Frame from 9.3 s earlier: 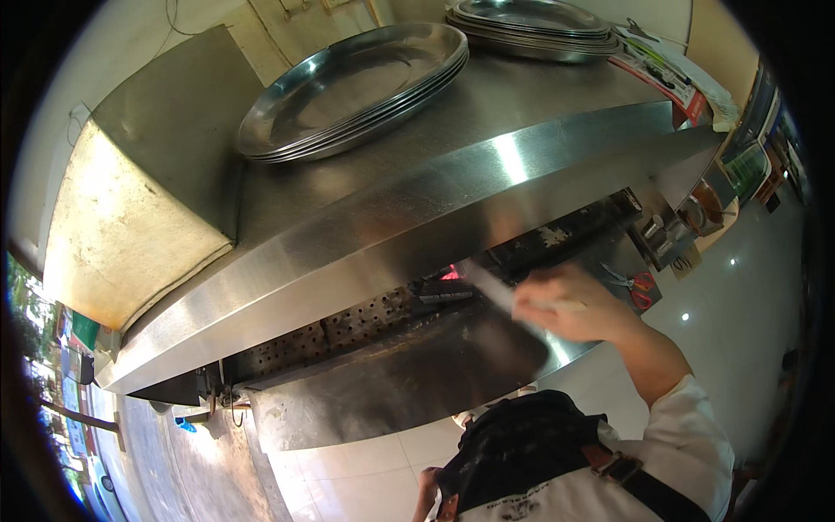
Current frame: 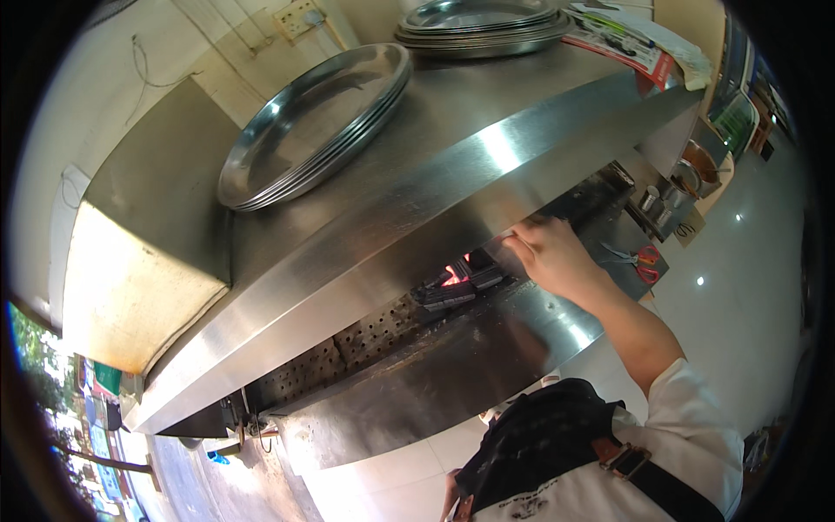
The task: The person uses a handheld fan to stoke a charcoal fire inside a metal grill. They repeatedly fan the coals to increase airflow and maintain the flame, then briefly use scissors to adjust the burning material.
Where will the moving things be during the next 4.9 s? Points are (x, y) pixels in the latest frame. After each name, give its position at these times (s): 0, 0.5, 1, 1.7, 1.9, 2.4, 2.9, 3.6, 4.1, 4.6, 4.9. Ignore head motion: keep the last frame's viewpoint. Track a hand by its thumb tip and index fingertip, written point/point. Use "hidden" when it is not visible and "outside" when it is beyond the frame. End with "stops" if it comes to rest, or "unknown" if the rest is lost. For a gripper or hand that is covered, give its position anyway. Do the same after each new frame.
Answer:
round hand fan with red stripe: (497, 244) (474, 301) (473, 334) (472, 282) (482, 274) (508, 255) (488, 288) (457, 353) (448, 362) (440, 352) (445, 385)
right hand: (511, 246)/(505, 230) (521, 270)/(513, 258) (520, 281)/(517, 277) (513, 264)/(508, 252) unknown

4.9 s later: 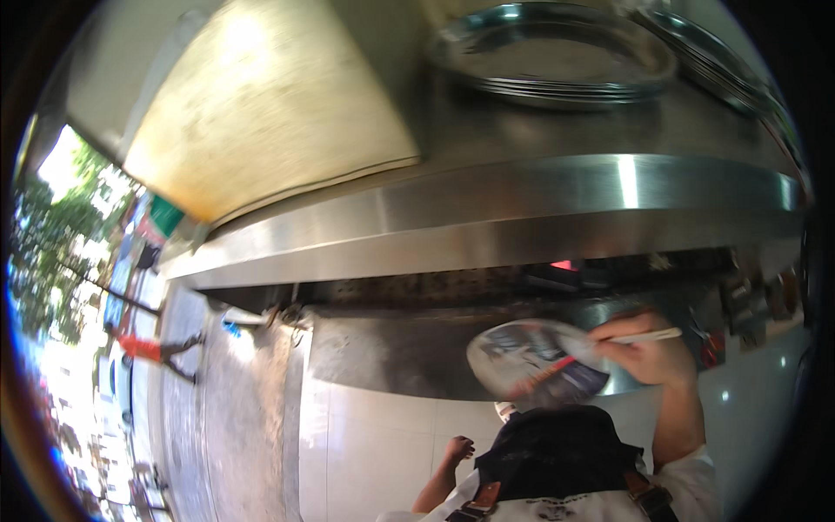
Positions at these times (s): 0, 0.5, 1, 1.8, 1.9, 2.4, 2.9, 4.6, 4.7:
round hand fan with red stripe: (539, 363) (554, 326) (611, 294) (620, 282) (581, 334) (559, 329) (579, 299) (601, 257) (600, 262)
left hand: (472, 439)/(474, 441) (476, 440)/(472, 447) (474, 443)/(476, 443) (473, 448)/(474, 448) (476, 452)/(477, 452) (473, 454)/(475, 453) (472, 453)/(475, 451) (486, 459)/(487, 458) (486, 459)/(487, 458)
right hand: (601, 349)/(595, 339) (622, 329)/(614, 314) (636, 307)/(635, 295) (651, 307)/(649, 290) (651, 307)/(645, 295) (634, 320)/(626, 308) (635, 312)/(632, 297) (660, 263)/(652, 247) unknown

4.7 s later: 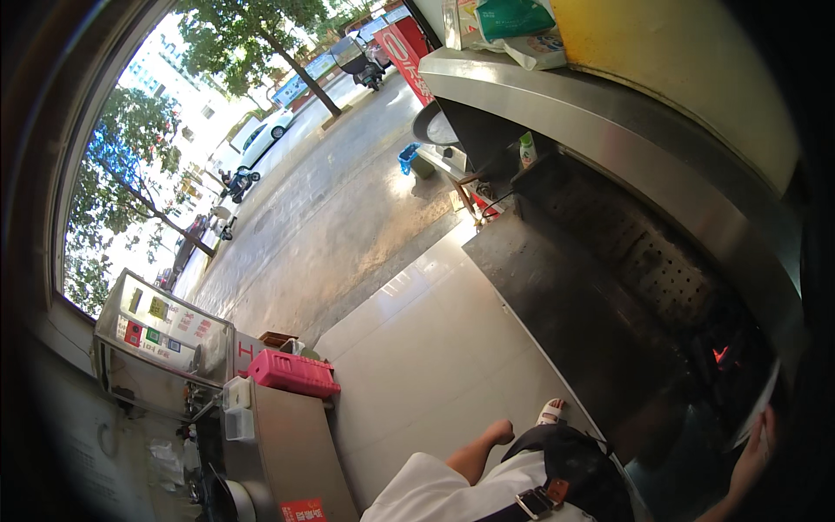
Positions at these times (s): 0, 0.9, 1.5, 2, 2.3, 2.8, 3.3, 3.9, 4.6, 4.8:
round hand fan with red stripe: (735, 374) (706, 396) (757, 420) (724, 387) (751, 409) (726, 391) (695, 405) (750, 409) (685, 413) (737, 405)
left hand: (509, 437)/(509, 437) (525, 420)/(524, 421) stops

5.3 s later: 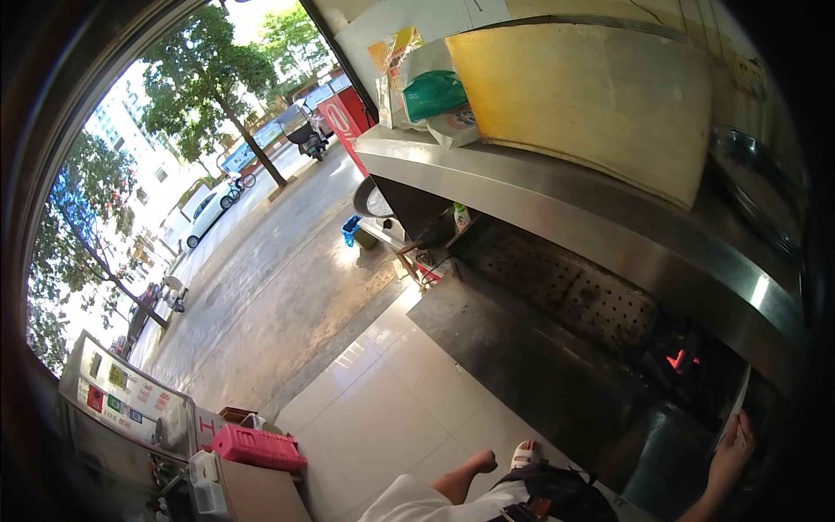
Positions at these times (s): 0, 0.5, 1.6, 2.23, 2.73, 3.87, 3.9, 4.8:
round hand fan with red stripe: (736, 403) (735, 402) (736, 408) (663, 412) (681, 399) (683, 397) (724, 396) (656, 411)
left hand: (492, 464)/(492, 465) (492, 463)/(493, 463) (492, 463)/(491, 463) (491, 466)/(488, 467) (488, 467)/(487, 467) (490, 464)/(486, 464) (490, 463)/(486, 463) (509, 457)/(505, 458)
right hand: (732, 421)/(732, 415) (736, 425)/(736, 421) (733, 425)/(734, 417) (721, 432)/(724, 424) (713, 434)/(714, 427) (707, 426)/(712, 417) (702, 427)/(709, 415) (702, 426)/(710, 410)

